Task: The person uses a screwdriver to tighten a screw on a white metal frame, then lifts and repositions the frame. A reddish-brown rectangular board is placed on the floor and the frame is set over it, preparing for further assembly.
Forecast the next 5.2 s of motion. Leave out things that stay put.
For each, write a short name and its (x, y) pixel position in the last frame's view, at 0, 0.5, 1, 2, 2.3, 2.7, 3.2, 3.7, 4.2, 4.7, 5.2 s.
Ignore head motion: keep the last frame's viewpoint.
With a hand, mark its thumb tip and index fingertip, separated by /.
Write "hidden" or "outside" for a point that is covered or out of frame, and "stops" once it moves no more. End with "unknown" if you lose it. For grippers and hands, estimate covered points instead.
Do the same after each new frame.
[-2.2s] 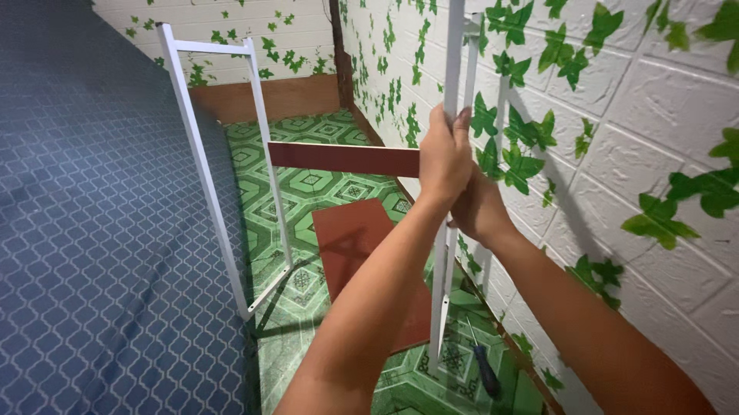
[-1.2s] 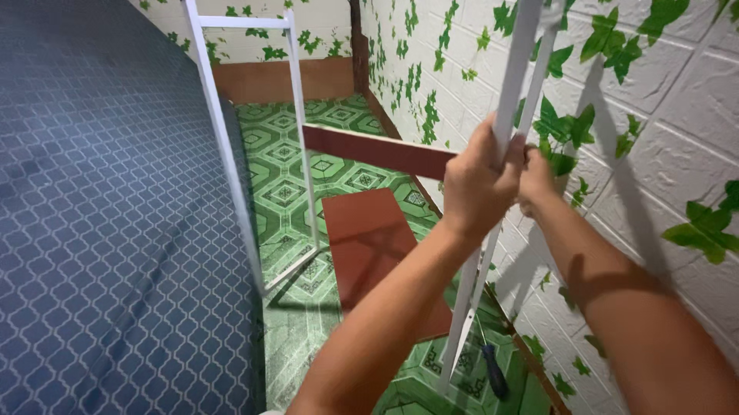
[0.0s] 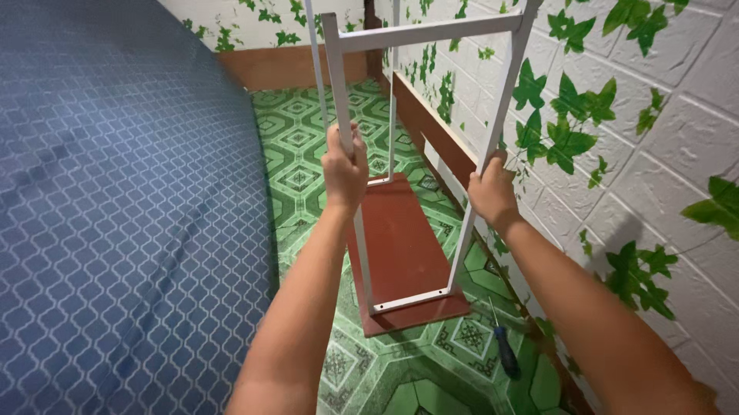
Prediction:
left hand: (355, 138)/(351, 126) (355, 154)/(355, 149) (362, 161)/(361, 155) (361, 166)/(359, 155) (358, 166)/(356, 156) (351, 168)/(351, 158) (351, 168)/(351, 159) (356, 180)/(356, 173) (361, 202)/(360, 197) stops
right hand: (473, 172)/(490, 163) (475, 176)/(493, 165) (480, 178)/(495, 169) (475, 182)/(494, 171) (468, 187)/(492, 173) (465, 188)/(487, 174) (468, 193)/(490, 175) (468, 189)/(485, 189) (470, 191)/(486, 189) (469, 190)/(482, 193) (467, 194)/(481, 194)

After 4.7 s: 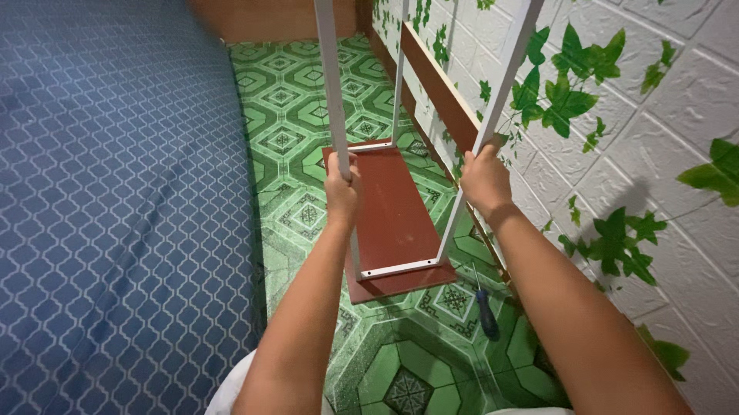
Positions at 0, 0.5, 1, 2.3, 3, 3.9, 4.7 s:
white metal frame with brown crosspiece: (409, 96) (407, 99) (406, 100) (408, 100) (412, 97) (413, 102) (393, 91)
left hand: (352, 164)/(353, 157) (352, 169)/(353, 163) (352, 168)/(351, 163) (358, 171)/(360, 166) (364, 96)/(317, 70) (363, 122)/(350, 124) (343, 115)/(332, 115)
right hand: (467, 154)/(482, 158) (465, 159)/(480, 159) (460, 169)/(474, 174) (476, 130)/(491, 124) (492, 86)/(519, 68) (490, 102)/(515, 88) (458, 133)/(482, 115)

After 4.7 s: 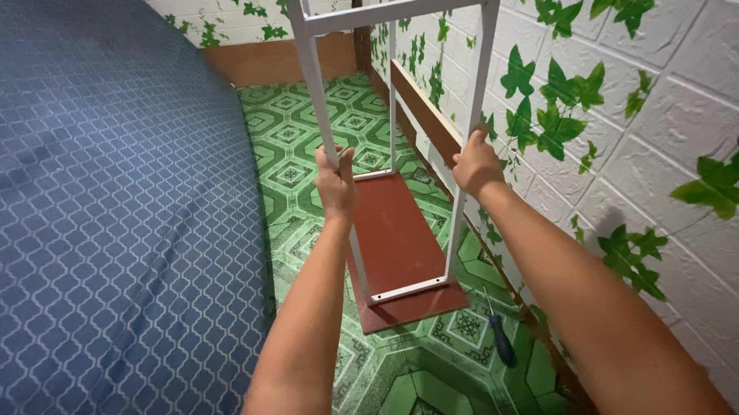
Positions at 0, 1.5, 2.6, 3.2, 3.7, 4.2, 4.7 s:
dark blue-handled screwdriver: (498, 330) (498, 330) (497, 320) (467, 279) (414, 259) (411, 272) (404, 292)
left hand: (347, 151)/(337, 151) (355, 136)/(344, 137) (469, 304)/(441, 284) (471, 321)/(464, 279) (425, 259)/(420, 260) (364, 255)/(344, 258) (353, 246)/(353, 242)
right hand: (457, 160)/(478, 142) (454, 149)/(475, 135) (491, 332)/(503, 314) (461, 280)/(466, 280) (427, 260)/(427, 250) (423, 287)/(417, 275) (429, 309)/(408, 293)

